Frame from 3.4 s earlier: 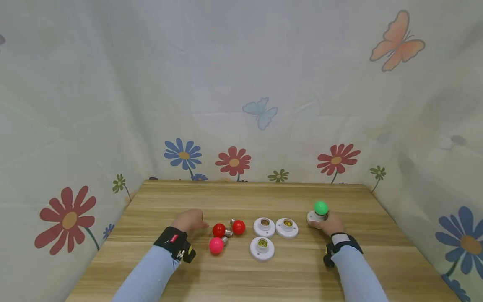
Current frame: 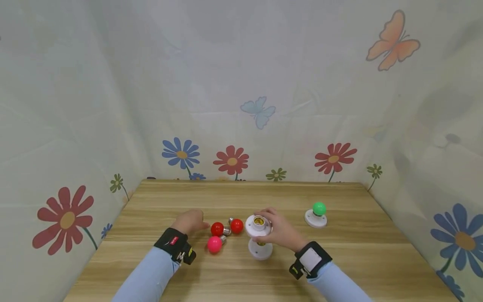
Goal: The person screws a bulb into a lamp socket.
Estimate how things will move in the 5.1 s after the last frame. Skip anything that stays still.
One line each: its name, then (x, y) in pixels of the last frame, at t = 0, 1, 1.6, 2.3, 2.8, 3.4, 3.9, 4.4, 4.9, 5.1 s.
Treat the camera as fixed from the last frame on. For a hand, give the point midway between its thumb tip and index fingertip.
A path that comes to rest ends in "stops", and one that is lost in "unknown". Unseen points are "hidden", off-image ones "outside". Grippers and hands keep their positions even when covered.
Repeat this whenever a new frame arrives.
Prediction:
red bulb: (218, 229) (220, 227) (234, 198) (255, 210) stops
left hand: (210, 226) (226, 227) (242, 198) (263, 209) (261, 206) (262, 209) stops

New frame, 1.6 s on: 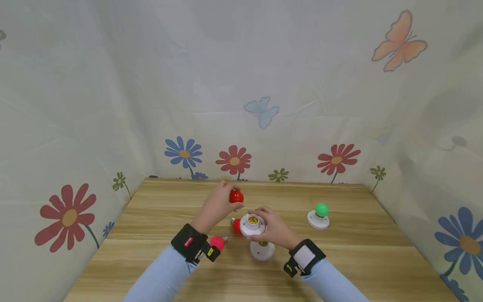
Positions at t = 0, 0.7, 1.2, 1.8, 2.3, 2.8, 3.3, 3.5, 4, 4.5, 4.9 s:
red bulb: (236, 198) (257, 211) stops
left hand: (245, 198) (265, 210) (264, 207) (264, 210) stops

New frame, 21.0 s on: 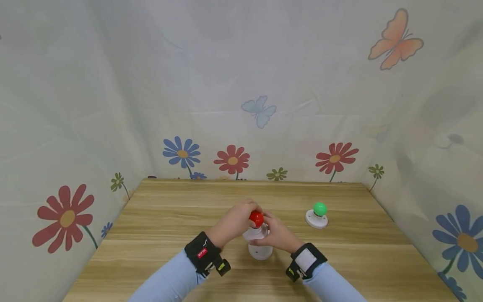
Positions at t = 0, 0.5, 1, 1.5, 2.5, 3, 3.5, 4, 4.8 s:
left hand: (262, 218) (263, 212) (263, 216) (264, 217) (262, 217) (262, 216) (262, 216) (262, 215) (211, 215)

